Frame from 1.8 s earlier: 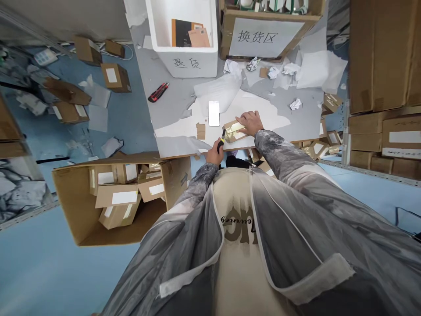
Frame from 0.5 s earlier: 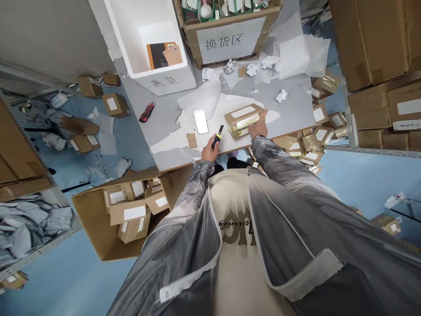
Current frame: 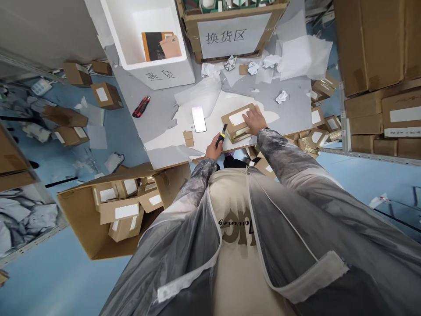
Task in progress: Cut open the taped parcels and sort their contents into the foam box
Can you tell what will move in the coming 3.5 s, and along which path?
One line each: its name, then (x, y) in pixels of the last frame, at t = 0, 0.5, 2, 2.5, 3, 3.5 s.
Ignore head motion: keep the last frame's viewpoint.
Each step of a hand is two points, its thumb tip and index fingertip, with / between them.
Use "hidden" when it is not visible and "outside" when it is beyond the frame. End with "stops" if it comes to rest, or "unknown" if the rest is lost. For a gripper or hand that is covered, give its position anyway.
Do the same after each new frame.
yellow and black utility knife: (221, 136) (218, 133) (186, 132) (192, 136) stops
small taped cardboard parcel: (239, 123) (237, 125) (235, 127) (231, 127) (233, 132) (230, 128)
left hand: (222, 139)/(219, 133) (217, 136)/(214, 130) (200, 137)/(188, 134) (228, 133)/(221, 121) (223, 128)/(221, 124) (223, 118)/(216, 111)
right hand: (246, 131)/(242, 115) (242, 126)/(238, 115) (241, 120)/(245, 130) (237, 131)/(241, 120) (248, 130)/(244, 128) (230, 120)/(228, 106)

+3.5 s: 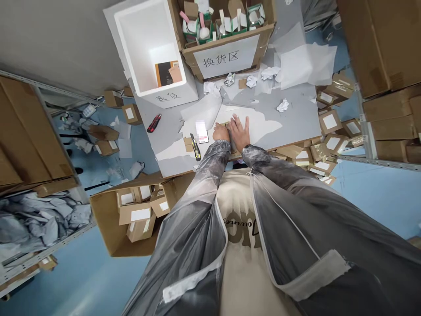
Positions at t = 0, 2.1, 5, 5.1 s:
small taped cardboard parcel: (230, 139) (240, 133) stops
left hand: (223, 129)/(217, 123) (231, 140)/(229, 127) (245, 149)/(229, 128) (244, 148)/(229, 128)

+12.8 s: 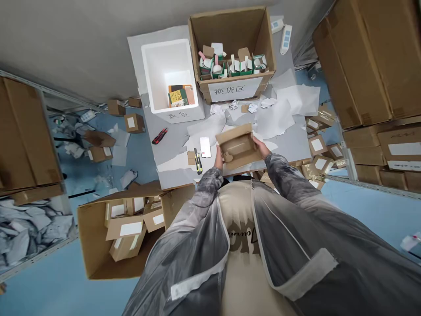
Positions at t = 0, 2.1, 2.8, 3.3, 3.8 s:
small taped cardboard parcel: (239, 147) (305, 134) (305, 170) stops
right hand: (253, 131)/(245, 135) (398, 179)/(364, 156) (375, 217)/(363, 200) (269, 166)/(259, 164) (128, 219)/(126, 202)

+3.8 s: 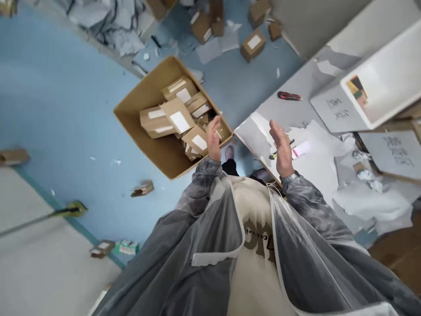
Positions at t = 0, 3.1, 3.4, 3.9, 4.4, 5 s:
long taped cardboard parcel with white label: (178, 117) (387, 215) (347, 198) (363, 188) (382, 224) (334, 192)
left hand: (213, 132)/(219, 114) (305, 190)/(319, 203) (283, 181)/(292, 188) (310, 178)/(320, 163) (309, 199)/(325, 210) (311, 187)/(312, 171)
right hand: (280, 149)/(270, 125) outside/(390, 210) unknown

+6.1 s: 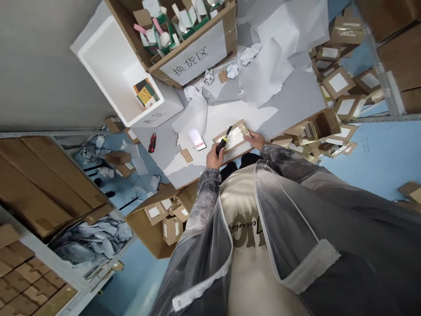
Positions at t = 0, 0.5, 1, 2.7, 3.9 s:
yellow and black utility knife: (223, 141) (225, 141) (209, 155) (218, 153) (221, 159)
long taped cardboard parcel with white label: (233, 140) (233, 140) (233, 138) (242, 131) hidden
left hand: (223, 147)/(220, 144) (222, 147)/(228, 137) (203, 164)/(208, 154) (216, 161)/(214, 154) (221, 165)/(217, 158)
right hand: (241, 136)/(243, 131) (242, 133)/(241, 132) (245, 130)/(249, 129) (240, 127)/(243, 137) unknown

